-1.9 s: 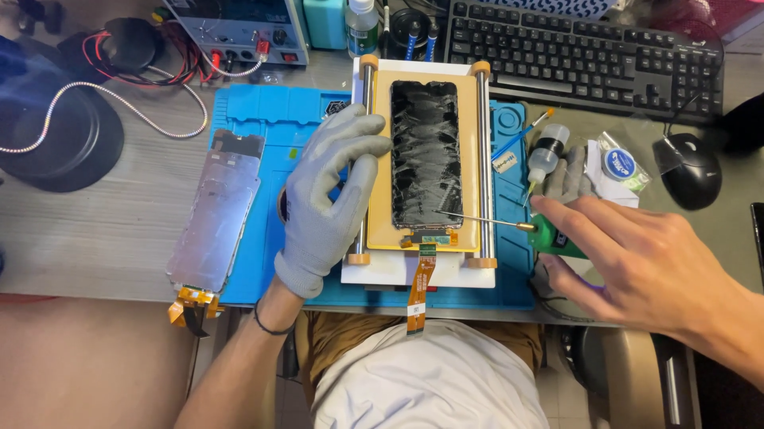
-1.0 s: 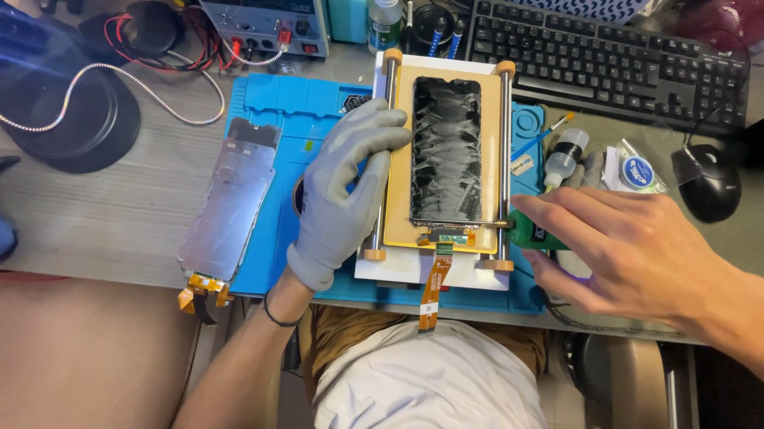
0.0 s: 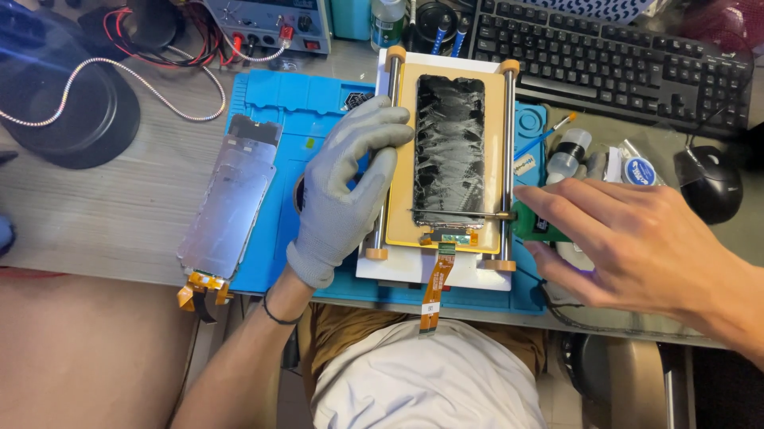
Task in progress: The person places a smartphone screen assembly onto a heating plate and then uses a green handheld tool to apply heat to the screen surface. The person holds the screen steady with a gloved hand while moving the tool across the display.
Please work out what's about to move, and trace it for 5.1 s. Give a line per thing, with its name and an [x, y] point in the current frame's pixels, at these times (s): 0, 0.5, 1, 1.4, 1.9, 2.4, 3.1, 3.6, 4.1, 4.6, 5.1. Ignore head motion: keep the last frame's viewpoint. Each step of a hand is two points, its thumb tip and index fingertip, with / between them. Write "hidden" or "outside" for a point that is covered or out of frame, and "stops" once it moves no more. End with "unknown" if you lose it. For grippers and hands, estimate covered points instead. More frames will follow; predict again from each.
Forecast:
green rotary tool with metal rod: [532, 222] [538, 180] [533, 173] [537, 134] [530, 129] [543, 94] [535, 177] [533, 203] [533, 202] [567, 194] [594, 188]
left hand: [386, 148]/[408, 135] [383, 147]/[408, 137] [381, 149]/[406, 132] [382, 156]/[403, 125] [382, 154]/[403, 126] [383, 154]/[404, 132] [418, 180]/[422, 162] [414, 179]/[413, 176] [402, 170]/[406, 165] [319, 134]/[336, 135] [336, 150]/[347, 136]
right hand: [533, 244]/[526, 197] [534, 207]/[537, 155] [531, 195]/[532, 147] [531, 162]/[539, 107] [528, 153]/[531, 103] [534, 119]/[541, 62] [532, 196]/[529, 147] [530, 225]/[528, 170] [532, 226]/[527, 169] [556, 219]/[555, 166] [586, 209]/[586, 164]

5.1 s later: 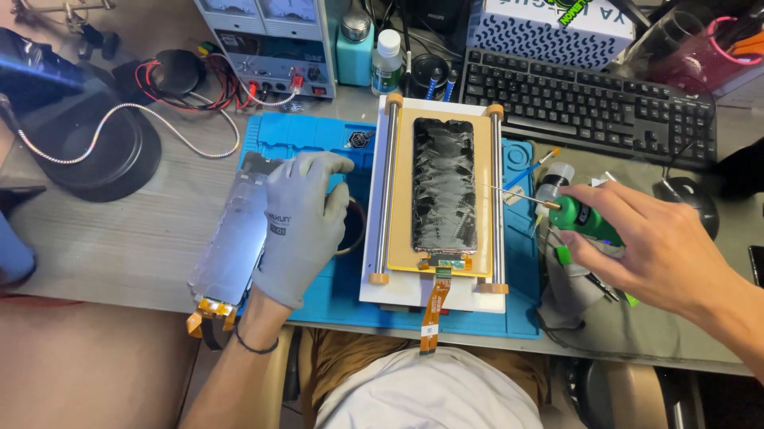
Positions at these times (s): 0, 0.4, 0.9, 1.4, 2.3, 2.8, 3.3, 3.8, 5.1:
green rotary tool with metal rod: [575, 216] [559, 204] [519, 190] [521, 185] [520, 175] [565, 162] [572, 162] [571, 177] [563, 167]
left hand: [339, 183]/[349, 170] [354, 188]/[371, 170] [382, 201]/[395, 203] [379, 201]/[393, 202] [381, 203]/[394, 203] [379, 208]/[402, 201] [385, 208]/[412, 203] stops
right hand: [569, 235]/[567, 194] [555, 220]/[554, 178] [520, 196]/[520, 165] [524, 186]/[522, 162] [521, 171]/[522, 147] [561, 182]/[563, 142] [566, 182]/[571, 143] [569, 194]/[567, 158] [557, 188]/[553, 148]

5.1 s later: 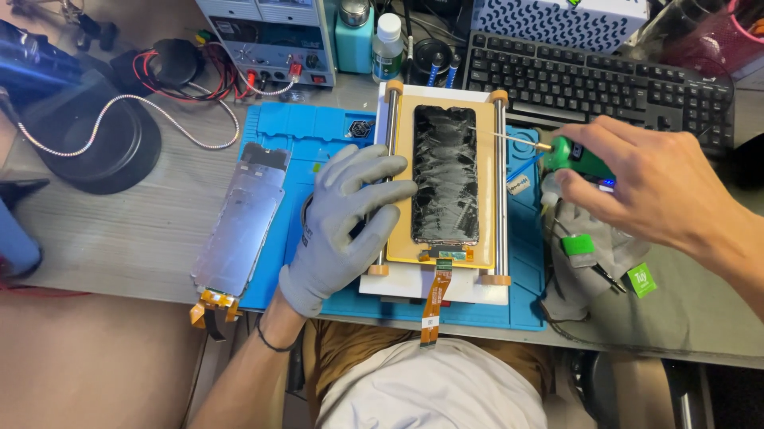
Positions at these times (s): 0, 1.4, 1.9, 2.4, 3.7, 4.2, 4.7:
green rotary tool with metal rod: [569, 155] [562, 144] [556, 146] [551, 150] [556, 155] [528, 151] [532, 137]
right hand: [563, 176]/[560, 135] [553, 161]/[563, 122] [557, 173]/[553, 122] [550, 177]/[546, 119] [553, 178]/[550, 121] [532, 175]/[527, 119] [532, 161]/[529, 104]

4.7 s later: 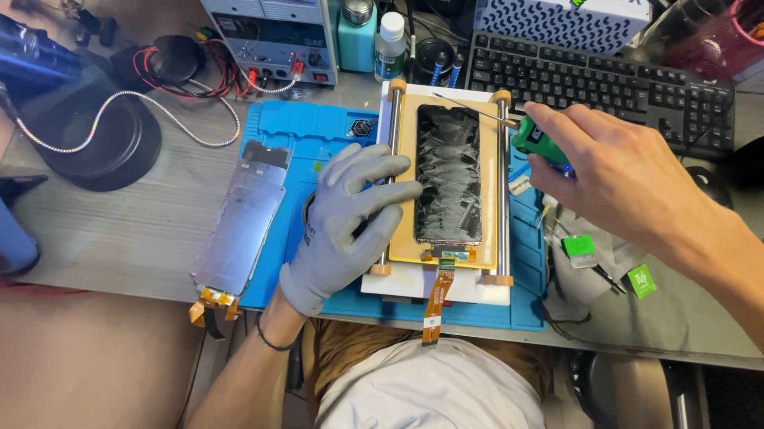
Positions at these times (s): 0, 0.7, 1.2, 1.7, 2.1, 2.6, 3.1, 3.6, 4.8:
green rotary tool with metal rod: [535, 139] [531, 137] [521, 149] [525, 133] [521, 148] [529, 151] [536, 152] [534, 146] [535, 142]
right hand: [534, 163]/[533, 107] [531, 161]/[527, 104] [528, 167]/[516, 118] [528, 154]/[521, 99] [525, 170]/[519, 118] [533, 171]/[526, 118] [536, 172]/[530, 120] [534, 168]/[530, 117] [535, 163]/[530, 112]

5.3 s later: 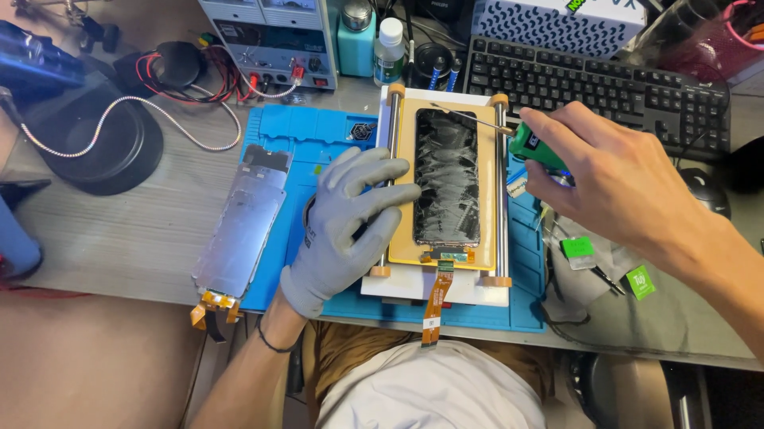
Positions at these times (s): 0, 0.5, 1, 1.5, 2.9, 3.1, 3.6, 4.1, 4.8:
green rotary tool with metal rod: [530, 144] [529, 148] [533, 142] [532, 145] [570, 208] [572, 204] [569, 224] [579, 249] [575, 309]
left hand: [388, 199]/[416, 195] [388, 199]/[416, 194] [388, 200]/[416, 195] [388, 200]/[416, 195] [388, 199]/[415, 193] [387, 199]/[416, 194] [387, 198]/[416, 193] [386, 204]/[400, 174] [473, 330]/[458, 283]
right hand: [533, 165]/[526, 114] [530, 170]/[526, 118] [533, 163]/[529, 114] [533, 167]/[528, 117] [571, 226]/[565, 179] [575, 223]/[570, 176] [577, 240]/[566, 193] [583, 274]/[576, 222] [576, 333]/[570, 282]

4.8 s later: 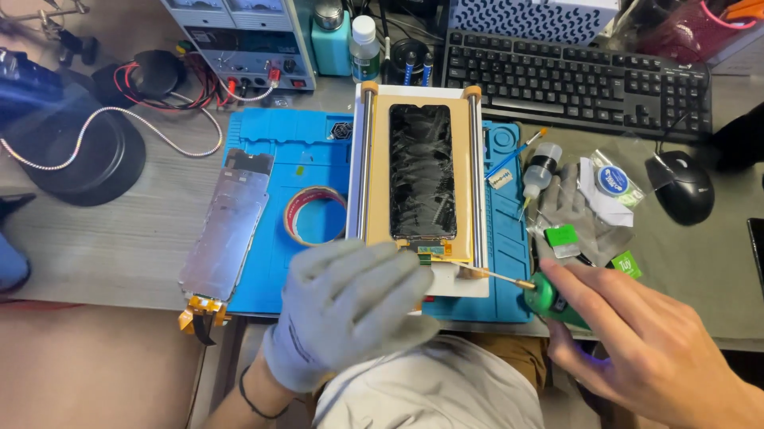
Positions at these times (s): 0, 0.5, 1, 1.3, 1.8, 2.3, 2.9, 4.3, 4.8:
green rotary tool with metal rod: [550, 298] [529, 270] [524, 272] [525, 275] [523, 278] [528, 277] [527, 278] [523, 273] [516, 276]
left hand: [441, 321]/[427, 275] [408, 265]/[385, 209] stops
right hand: [553, 322]/[544, 271] [518, 287]/[521, 236] [516, 288]/[516, 237] [517, 292]/[517, 241] [517, 293]/[516, 243] [522, 293]/[521, 244] [520, 293]/[520, 246] [516, 286]/[517, 240] [509, 290]/[509, 244]

